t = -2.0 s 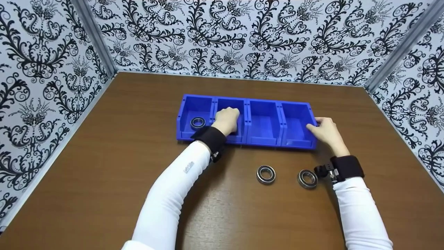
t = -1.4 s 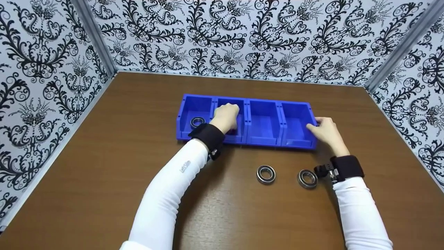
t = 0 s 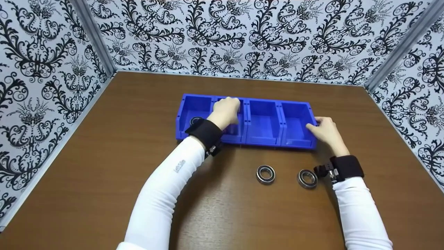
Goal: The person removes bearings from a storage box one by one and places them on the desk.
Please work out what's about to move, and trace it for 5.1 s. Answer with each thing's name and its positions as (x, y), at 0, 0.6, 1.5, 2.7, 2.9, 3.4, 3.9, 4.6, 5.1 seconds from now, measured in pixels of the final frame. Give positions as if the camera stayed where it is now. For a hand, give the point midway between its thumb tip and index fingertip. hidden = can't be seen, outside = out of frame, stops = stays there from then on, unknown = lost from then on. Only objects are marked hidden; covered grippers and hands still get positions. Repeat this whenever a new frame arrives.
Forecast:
steel ball bearing with black seal: hidden hidden hidden (239, 109) (239, 110) (237, 118) (237, 123) (236, 133) (236, 139)
left hand: (236, 118) (236, 116) (238, 116) (238, 118) (238, 119) (238, 124) (240, 130) (239, 139) (238, 145)

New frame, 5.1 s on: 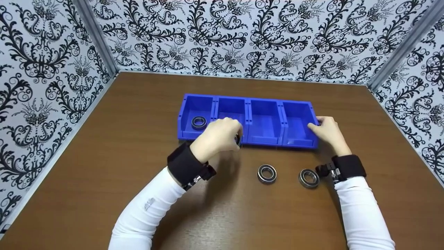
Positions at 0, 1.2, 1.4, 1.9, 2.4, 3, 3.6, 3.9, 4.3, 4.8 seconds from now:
steel ball bearing with black seal: (237, 139) (234, 153) (234, 157) (233, 162) (233, 165) (233, 168) stops
left hand: (239, 144) (237, 162) (237, 164) (236, 169) (234, 172) (235, 175) stops

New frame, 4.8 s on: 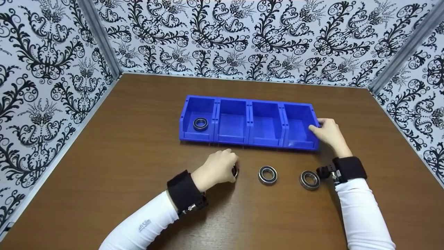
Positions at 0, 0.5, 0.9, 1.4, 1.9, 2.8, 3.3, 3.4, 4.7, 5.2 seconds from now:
left hand: (235, 177) (235, 177) (235, 177) (236, 177) (236, 178) (234, 173) (230, 168) (230, 167) (212, 136) (209, 128)

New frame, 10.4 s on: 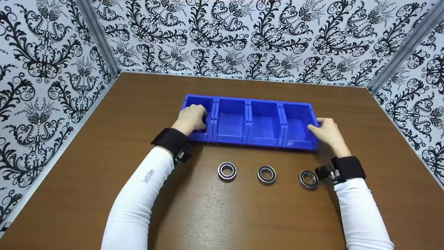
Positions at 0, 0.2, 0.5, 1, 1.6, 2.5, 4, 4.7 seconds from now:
steel ball bearing with black seal: (204, 119) (204, 118) (203, 117) (204, 115) (204, 113) (204, 109) stops
left hand: (205, 122) (205, 122) (205, 120) (205, 119) (206, 117) (207, 114) stops

